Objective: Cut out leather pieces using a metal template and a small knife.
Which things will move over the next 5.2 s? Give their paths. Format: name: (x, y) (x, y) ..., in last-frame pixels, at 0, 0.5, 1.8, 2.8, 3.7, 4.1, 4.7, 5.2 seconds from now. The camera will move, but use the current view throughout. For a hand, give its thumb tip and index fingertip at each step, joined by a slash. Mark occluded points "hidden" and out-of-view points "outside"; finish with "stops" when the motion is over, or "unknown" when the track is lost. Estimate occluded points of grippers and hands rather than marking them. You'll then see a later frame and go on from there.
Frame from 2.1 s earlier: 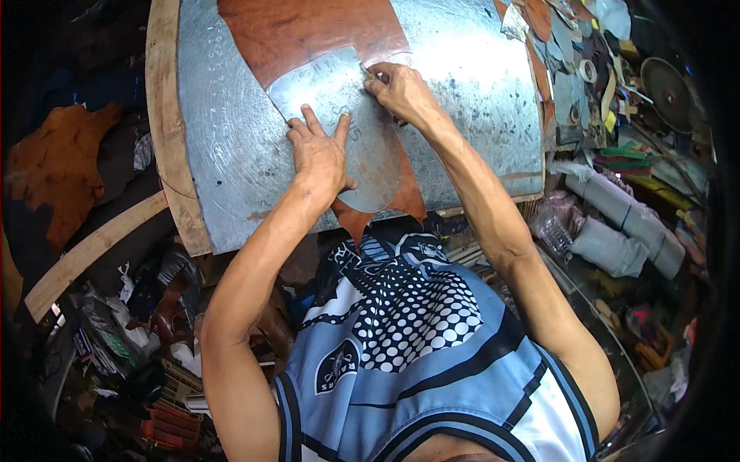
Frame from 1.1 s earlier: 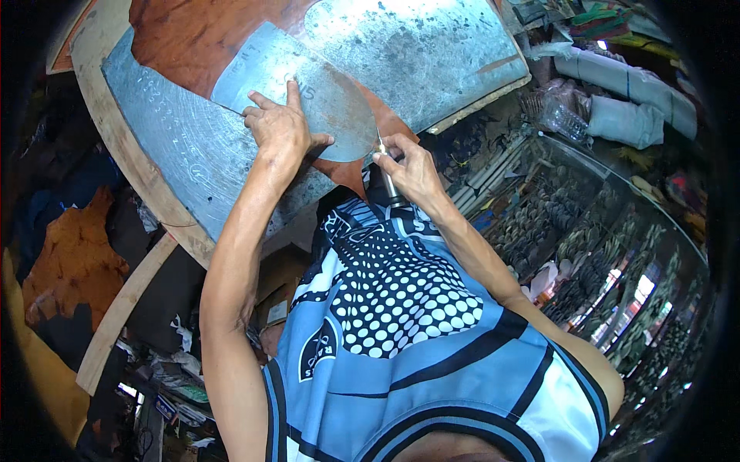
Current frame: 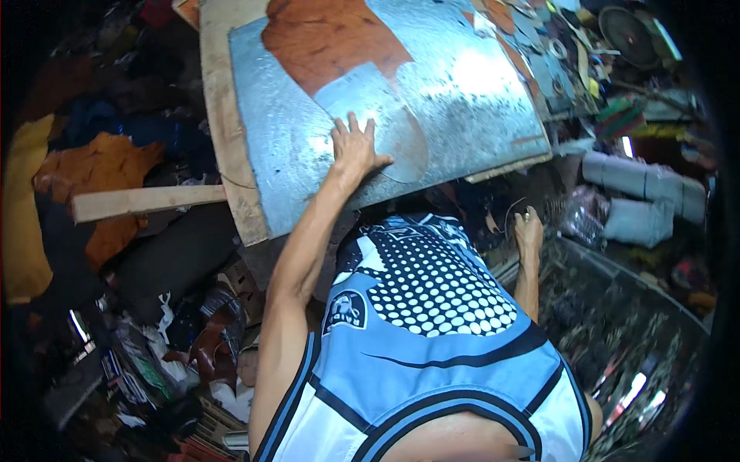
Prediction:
metal template: (379, 119) (373, 124) (465, 86) (466, 91) (473, 84) (470, 88) (468, 88) (478, 83)
small knife: (527, 216) (430, 143) (505, 129) (503, 129) (517, 127) stops
large brown leather hide: (330, 37) (330, 37) (330, 37) (330, 37) (330, 37) (332, 1) (343, 14) (374, 80)
rounded brown leather piece: hidden hidden (351, 131) (374, 19) (236, 125) stops
left hand: (387, 162)/(367, 118) (374, 151)/(347, 140) (345, 146)/(333, 136) (353, 24)/(330, 14) (329, 89)/(302, 76) (292, 68)/(271, 76) (326, 87)/(313, 74) (350, 174)/(339, 165)
right hand: (516, 211)/(522, 205) (424, 151)/(429, 131) (494, 112)/(489, 105) (494, 119)/(493, 109) (507, 109)/(506, 100) (503, 109)/(500, 103) (503, 110)/(501, 105) (510, 110)/(512, 105)

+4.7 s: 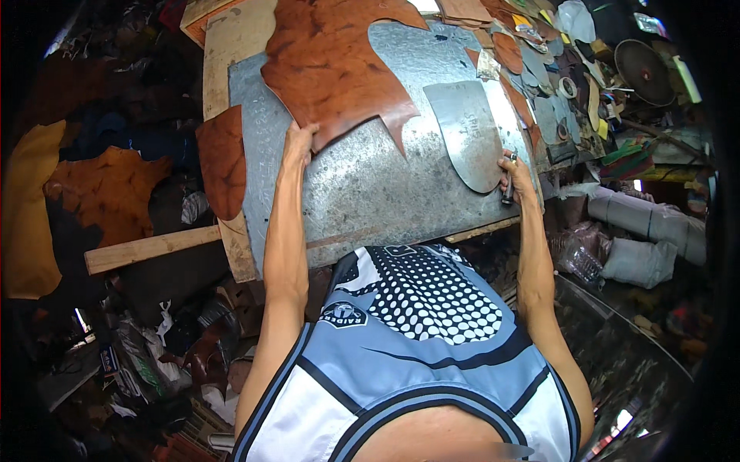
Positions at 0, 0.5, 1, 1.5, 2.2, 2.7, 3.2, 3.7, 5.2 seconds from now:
metal template: (466, 133) (479, 130) (485, 122) (412, 211) (358, 165) (357, 171) (352, 176) (354, 177) (364, 172)
small knife: (509, 179) (513, 177) (519, 178) (487, 143) (442, 193) (419, 177) (414, 189) (413, 209) (427, 204)
large brown leather hide: (330, 60) (358, 140) (352, 149) (362, 135) stops
left hand: (318, 126)/(307, 110) (333, 218)/(325, 206) (325, 213)/(315, 206) (317, 186)/(349, 189) (334, 184)/(340, 178) (325, 202)/(310, 188) (349, 233)/(335, 206) (351, 236)/(337, 208) (332, 182)/(316, 158)
right hand: (500, 160)/(500, 152) (507, 160)/(510, 154) (513, 154)/(517, 144) (466, 140)/(455, 131) (419, 185)/(415, 173) (412, 186)/(407, 170) (409, 196)/(408, 176) (398, 220)/(412, 189) (409, 210)/(420, 180)

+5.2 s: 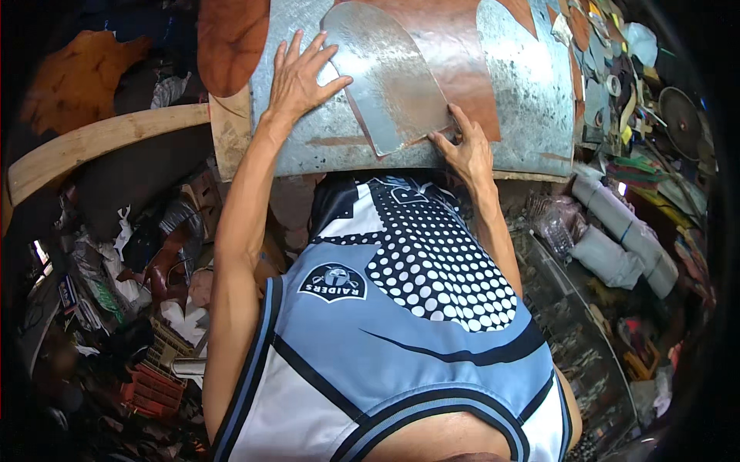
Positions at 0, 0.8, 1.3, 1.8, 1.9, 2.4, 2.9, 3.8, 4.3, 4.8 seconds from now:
small knife: (456, 136) (455, 137) (453, 132) (452, 136) (451, 135) (451, 139) (352, 38) hidden hidden (333, 44)
left hand: (348, 81)/(334, 48) (351, 87)/(338, 54) (351, 101)/(337, 65) (353, 102)/(338, 68) (353, 96)/(338, 65) (367, 67)/(361, 43) (411, 43)/(380, 33) (414, 42)/(398, 27) (408, 41)/(398, 22) (402, 41)/(399, 18)
right hand: (434, 137)/(453, 107) (432, 136)/(454, 108) (431, 137)/(451, 107) (431, 138)/(450, 106) (432, 137)/(451, 106) (438, 136)/(451, 111) (347, 53)/(349, 42) (325, 35)/(336, 25) (311, 31)/(337, 27) (323, 42)/(337, 37)

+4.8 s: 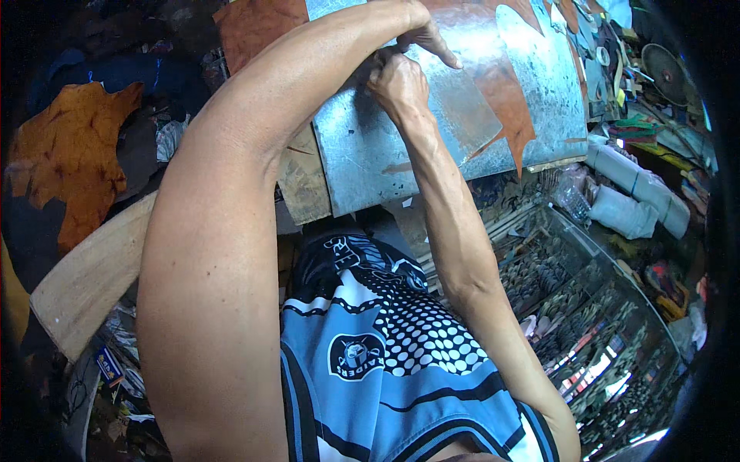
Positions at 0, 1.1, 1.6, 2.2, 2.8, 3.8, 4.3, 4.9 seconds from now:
small knife: (379, 65) (413, 102) (422, 122) (448, 169) (464, 200) (492, 236) (492, 62) (375, 21)
left hand: (433, 54)/(419, 30) (384, 67)/(402, 38) (409, 87)/(401, 52) (398, 99)/(401, 47) (403, 98)/(407, 47) (420, 103)/(417, 52) (416, 95)/(405, 61) (405, 95)/(403, 60)
right hand: (372, 64)/(380, 57) (413, 106)/(408, 94) (427, 124)/(423, 113) (453, 175)/(447, 161) (464, 207)/(462, 191) (491, 259)/(502, 242) (496, 70)/(486, 53) (380, 22)/(364, 22)

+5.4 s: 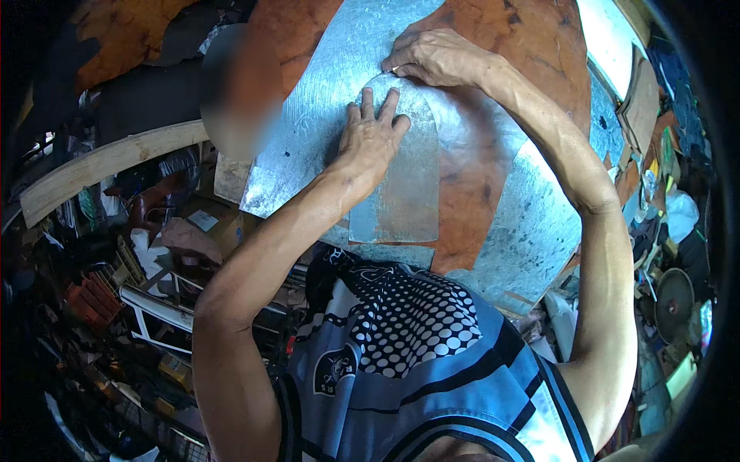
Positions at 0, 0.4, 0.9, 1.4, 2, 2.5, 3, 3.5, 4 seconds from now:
small knife: (393, 70) (407, 71) (415, 80) (441, 117) (439, 226) (433, 276) (358, 222) (335, 199) (344, 200)
left hand: (375, 157)/(398, 119) (374, 161)/(397, 119) (373, 158)/(398, 120) (377, 159)/(403, 115) (372, 155)/(401, 108) (372, 150)/(402, 102) (377, 148)/(385, 138) (358, 148)/(397, 120) (340, 156)/(378, 119)
right hand: (400, 72)/(389, 64) (413, 73)/(406, 65) (421, 84)/(414, 73) (440, 124)/(444, 113) (437, 236)/(443, 227) (428, 281)/(436, 271) (373, 235)/(366, 220) (352, 211)/(339, 194) (368, 210)/(351, 197)

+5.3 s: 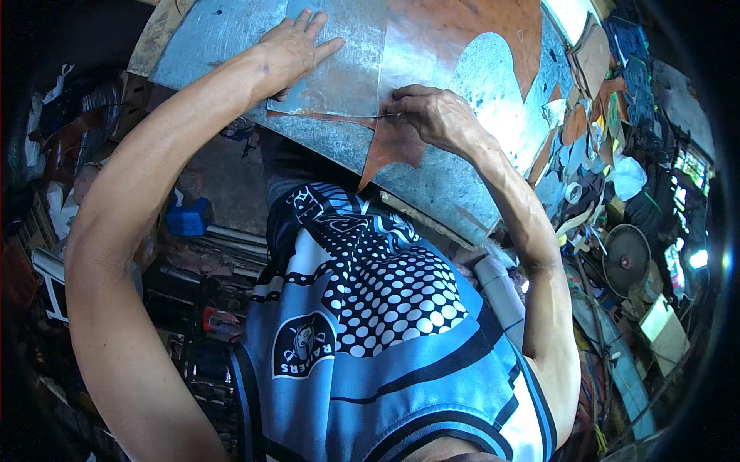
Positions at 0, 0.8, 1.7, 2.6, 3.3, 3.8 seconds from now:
metal template: (335, 55) (335, 55) (338, 38) (437, 112) (458, 124) (438, 35)
small knife: (391, 114) (372, 154) (406, 117) (436, 187) (452, 199) (429, 150)
rounded brown leather piece: hidden hidden hidden (322, 76) outside outside
left hand: (272, 94)/(337, 36) (278, 114)/(278, 77) (295, 76)/(295, 86) (342, 3)/outside outside (221, 10)/outside
right hand: (405, 115)/(393, 106) (375, 160)/(367, 130) (392, 105)/(402, 96) (441, 163)/(443, 162) (461, 175)/(463, 173) (442, 112)/(442, 104)

